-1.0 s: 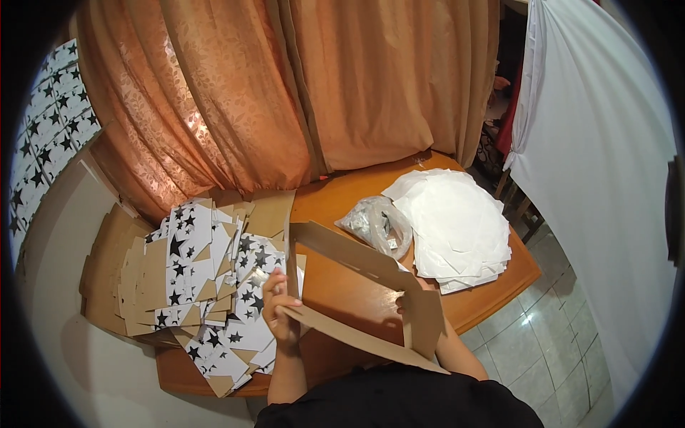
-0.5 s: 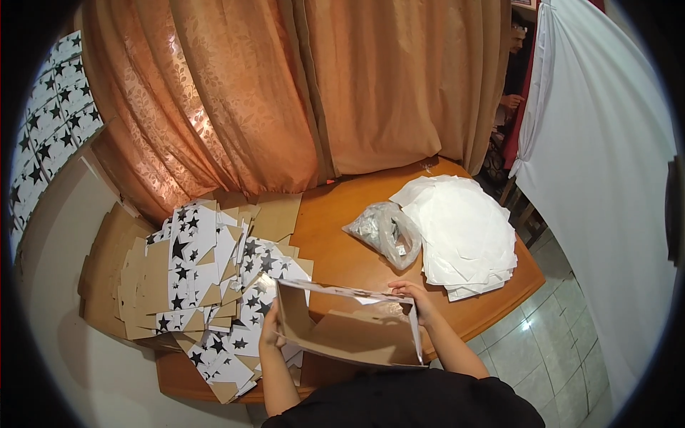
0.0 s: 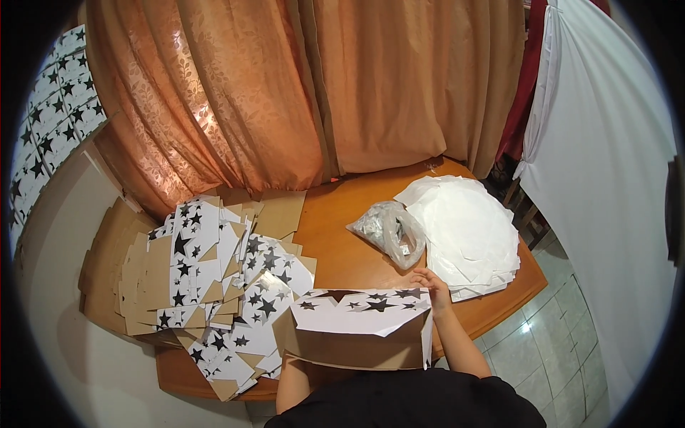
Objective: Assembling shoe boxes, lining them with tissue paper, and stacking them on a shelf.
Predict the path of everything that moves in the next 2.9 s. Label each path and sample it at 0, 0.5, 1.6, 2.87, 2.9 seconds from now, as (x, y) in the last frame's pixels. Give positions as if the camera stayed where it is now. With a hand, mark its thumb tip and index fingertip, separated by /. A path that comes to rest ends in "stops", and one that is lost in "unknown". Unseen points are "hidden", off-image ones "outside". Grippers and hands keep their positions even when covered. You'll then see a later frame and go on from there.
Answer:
star-patterned cardboard shoe box: (359, 330) (369, 336) (384, 334) (375, 339) (373, 339)
left hand: (297, 293)/(304, 289) (309, 300)/(323, 298) (322, 305)/(330, 302) (314, 310)/(329, 316) (315, 312)/(329, 318)
right hand: (424, 282)/(413, 274) (437, 294)/(427, 300) (434, 284)/(428, 290) (418, 298)/(414, 302) (418, 299)/(413, 304)

